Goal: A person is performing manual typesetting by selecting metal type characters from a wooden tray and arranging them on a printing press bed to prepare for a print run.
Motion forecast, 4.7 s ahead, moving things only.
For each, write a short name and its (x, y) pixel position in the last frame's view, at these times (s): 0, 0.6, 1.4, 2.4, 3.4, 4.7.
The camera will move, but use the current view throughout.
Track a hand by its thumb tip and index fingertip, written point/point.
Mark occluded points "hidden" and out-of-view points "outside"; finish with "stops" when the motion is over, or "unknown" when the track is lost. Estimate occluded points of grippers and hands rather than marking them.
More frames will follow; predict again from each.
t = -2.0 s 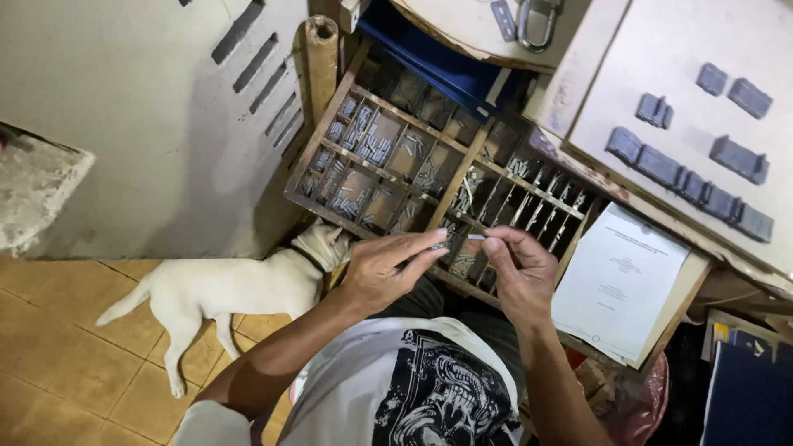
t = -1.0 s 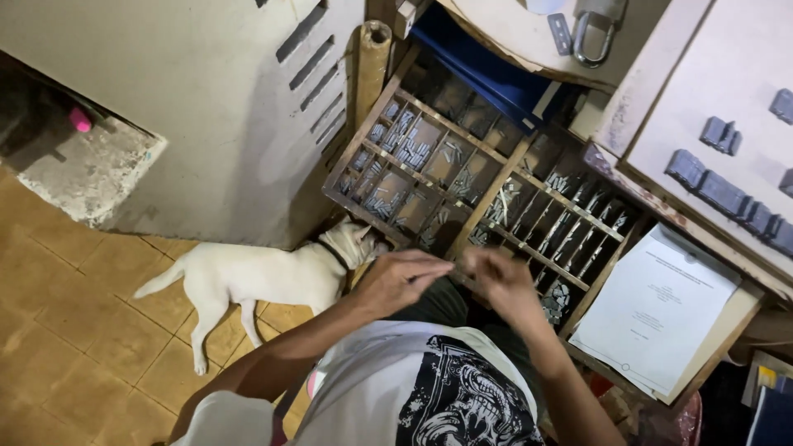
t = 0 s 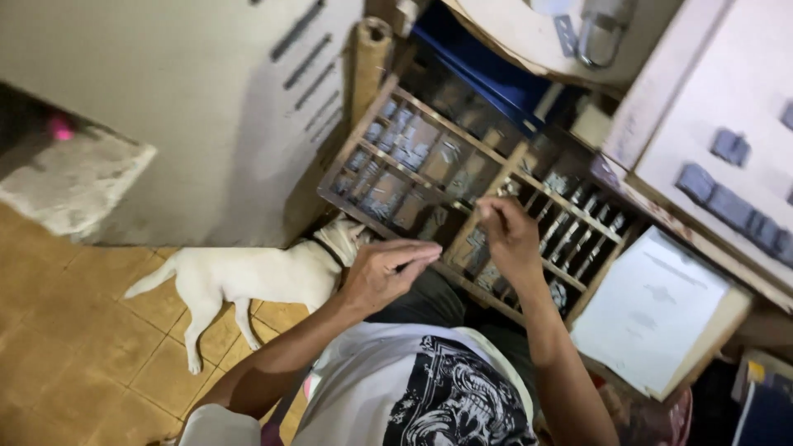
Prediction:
short row of metal type pieces: hidden (497, 280) (486, 281) hidden (520, 300) hidden
left hand: (429, 259)/(441, 250) (487, 277)/(507, 265) (478, 283)/(495, 269) (479, 284)/(492, 276) (516, 298)/(534, 283) (430, 305)/(437, 298)
right hand: (485, 210)/(475, 204) (522, 282)/(535, 256) (510, 291)/(518, 255) (552, 180)/(544, 189) (540, 303)/(538, 291) (496, 295)/(497, 288)

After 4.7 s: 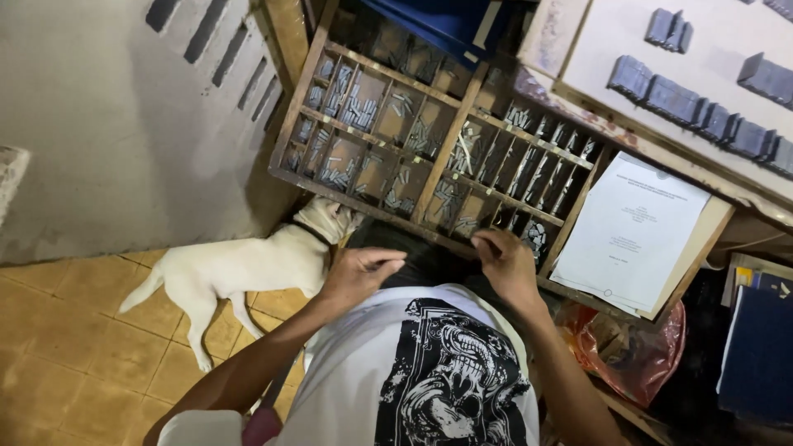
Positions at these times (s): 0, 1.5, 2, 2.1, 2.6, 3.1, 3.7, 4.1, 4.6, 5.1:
left hand: (401, 265)/(406, 256) (518, 270)/(531, 252) (516, 272)/(536, 256) (518, 271)/(539, 254) (533, 269)/(557, 251) (529, 270)/(544, 251) (508, 273)/(527, 256) (520, 280)/(537, 262) stops
right hand: (471, 243)/(471, 236) (537, 269)/(541, 262) (549, 271)/(550, 265) (553, 272)/(552, 266) (554, 270)/(554, 263) (557, 278)/(554, 259) (534, 272)/(530, 268) (643, 300)/(628, 300) (561, 291)/(563, 282) (551, 288)/(539, 285)

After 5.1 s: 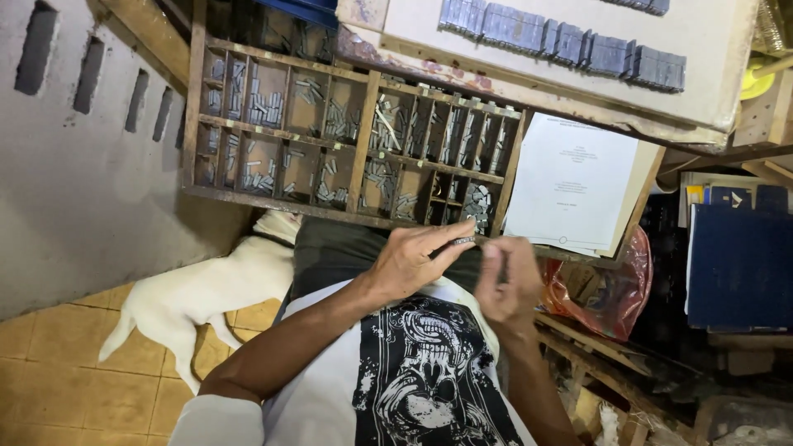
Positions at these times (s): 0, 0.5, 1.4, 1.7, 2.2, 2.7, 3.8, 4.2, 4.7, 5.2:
left hand: (457, 247)/(470, 227) (463, 254)/(473, 229) (462, 258)/(471, 233) (460, 256)/(471, 233) (464, 258)/(476, 233) (458, 258)/(474, 244) (468, 252)/(475, 234) (466, 254)/(472, 225) stops
right hand: (494, 251)/(483, 250) (557, 254)/(555, 255) (477, 260)/(475, 250) (477, 260)/(476, 250) (480, 261)/(480, 250) (478, 260)/(476, 249) (478, 259)/(472, 247) (476, 259)/(470, 248) stops

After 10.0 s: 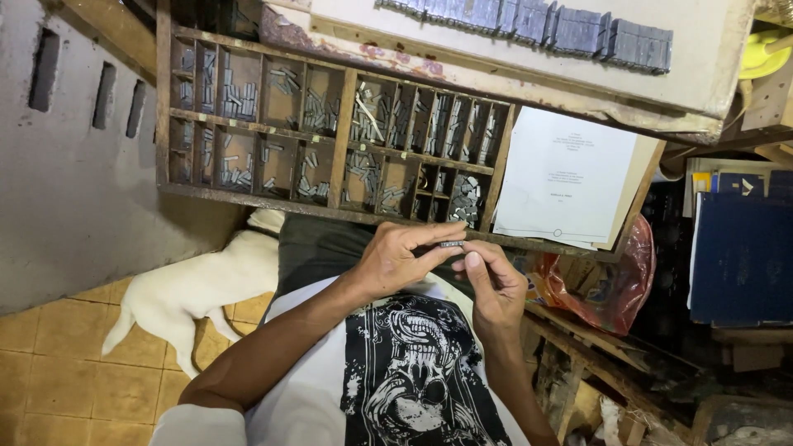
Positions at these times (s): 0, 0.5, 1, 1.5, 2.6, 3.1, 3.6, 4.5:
short row of metal type pieces: (452, 244) (453, 248) (452, 248) hidden hidden outside outside outside
left hand: (451, 249)/(462, 226) (447, 252)/(465, 228) (451, 257)/(463, 232) (422, 265)/(440, 210) (425, 307)/(447, 237) (388, 279)/(393, 209) (378, 259)/(379, 195) (249, 10)/outside
right hand: (471, 256)/(463, 247) (470, 250)/(462, 256) (525, 245)/(505, 264) (450, 282)/(432, 256) (425, 283)/(424, 290) outside outside outside

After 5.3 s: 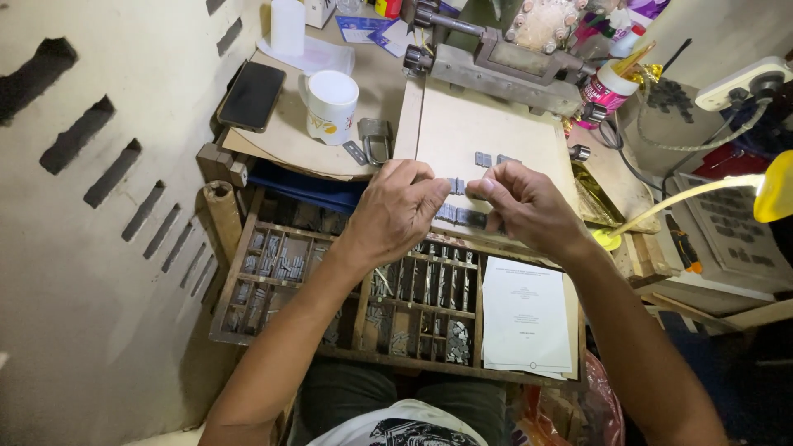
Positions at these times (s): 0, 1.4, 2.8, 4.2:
right hand: (482, 185)/(480, 202) (475, 201)/(475, 202) (489, 183)/(481, 172) (538, 208)/(530, 181)

